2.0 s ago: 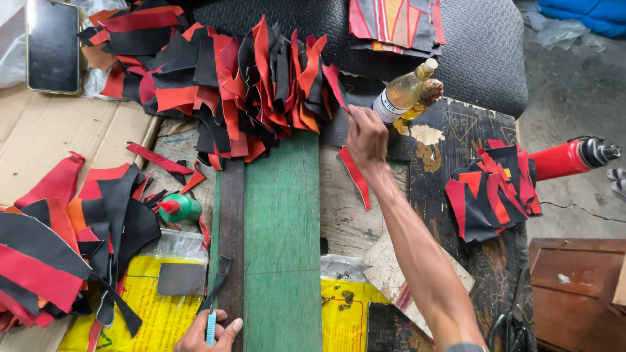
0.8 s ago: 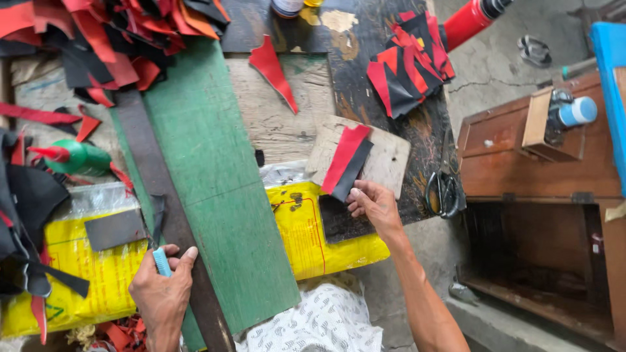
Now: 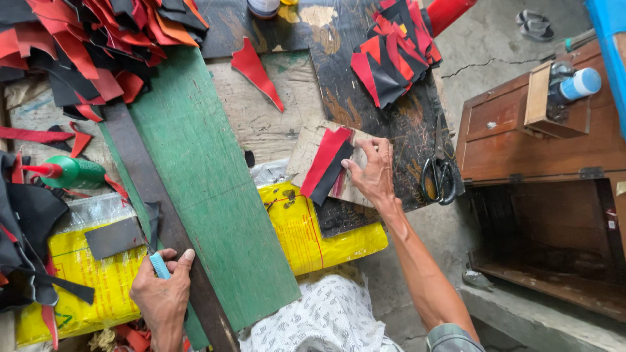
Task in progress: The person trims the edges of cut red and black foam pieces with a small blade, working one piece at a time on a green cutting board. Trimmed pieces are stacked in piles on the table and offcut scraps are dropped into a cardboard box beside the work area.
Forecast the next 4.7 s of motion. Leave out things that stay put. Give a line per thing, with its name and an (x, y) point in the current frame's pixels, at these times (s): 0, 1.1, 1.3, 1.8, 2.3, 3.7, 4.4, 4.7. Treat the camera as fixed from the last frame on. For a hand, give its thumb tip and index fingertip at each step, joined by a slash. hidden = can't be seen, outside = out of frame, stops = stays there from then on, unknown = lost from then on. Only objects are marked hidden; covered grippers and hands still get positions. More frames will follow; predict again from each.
light blue craft knife: (158, 264) (144, 272) outside outside outside (175, 224) (318, 161) (317, 162)
crimson and black two-strip foam piece: (328, 165) (184, 243) (17, 269) outside outside hidden hidden hidden
long orange-red foam strip: outside outside outside outside outside (328, 156) (334, 160) (335, 160)
black angular foam piece: hidden hidden hidden hidden (162, 14) (345, 165) (350, 170) (351, 169)
left hand: (188, 253)/(172, 256) (173, 259)/(169, 250) (10, 305)/outside outside (0, 285)/outside (200, 213)/(187, 203) (327, 175)/(319, 173) (329, 174)/(321, 172)
right hand: (344, 165)/(357, 146) (207, 182)/(203, 170) (207, 73)/(208, 68) outside (164, 47)/outside (345, 193)/(354, 167) (358, 186)/(361, 170) (352, 187)/(353, 175)

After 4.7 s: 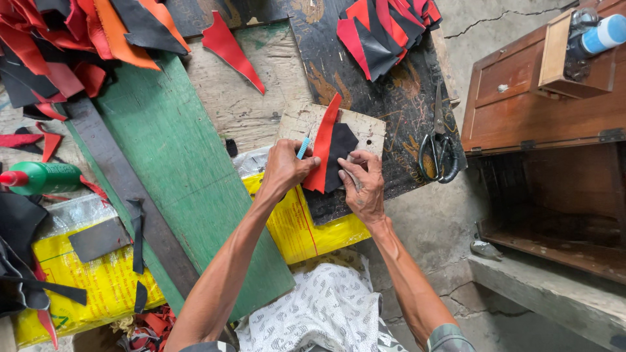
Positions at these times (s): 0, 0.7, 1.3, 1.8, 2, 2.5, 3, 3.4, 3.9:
light blue craft knife: (303, 148) (304, 147) (220, 155) (191, 164) (193, 164) (192, 171) (205, 165) (204, 154) (192, 162)
long orange-red foam strip: (322, 145) (323, 145) (324, 144) (320, 148) (318, 151) (319, 149) (269, 189) (204, 217) (187, 217)
black angular foam piece: (339, 154) (341, 153) (341, 154) (341, 154) (340, 152) (343, 153) (301, 189) (233, 205) (207, 183)
left hand: (317, 160)/(309, 157) (320, 157)/(309, 160) (226, 162)/(222, 153) (194, 178)/(170, 160) (191, 184)/(164, 163) (192, 189)/(170, 171) (221, 190)/(212, 176) (196, 188)/(195, 180) (147, 215)/(142, 211)
right hand: (341, 173)/(341, 160) (338, 173)/(340, 156) (358, 165)/(355, 153) (344, 158)/(365, 132) (329, 161)/(353, 130) (337, 154)/(351, 124) (294, 185)/(292, 161) (218, 181)/(212, 176) (189, 159)/(188, 160)

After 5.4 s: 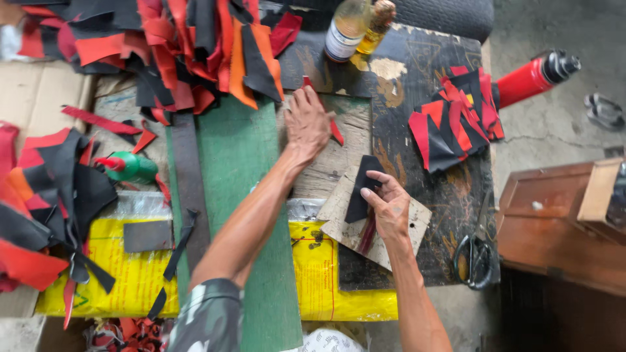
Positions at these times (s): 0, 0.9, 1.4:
black angular foam piece: (364, 189) (327, 200) (261, 223)
red triangular foam piece: (329, 121) (209, 194) (42, 223)
left hand: (328, 112)/(310, 89) (212, 235)/(200, 218) outside
right hand: (362, 192)/(369, 173) (329, 204)/(331, 182) (261, 229)/(258, 204)

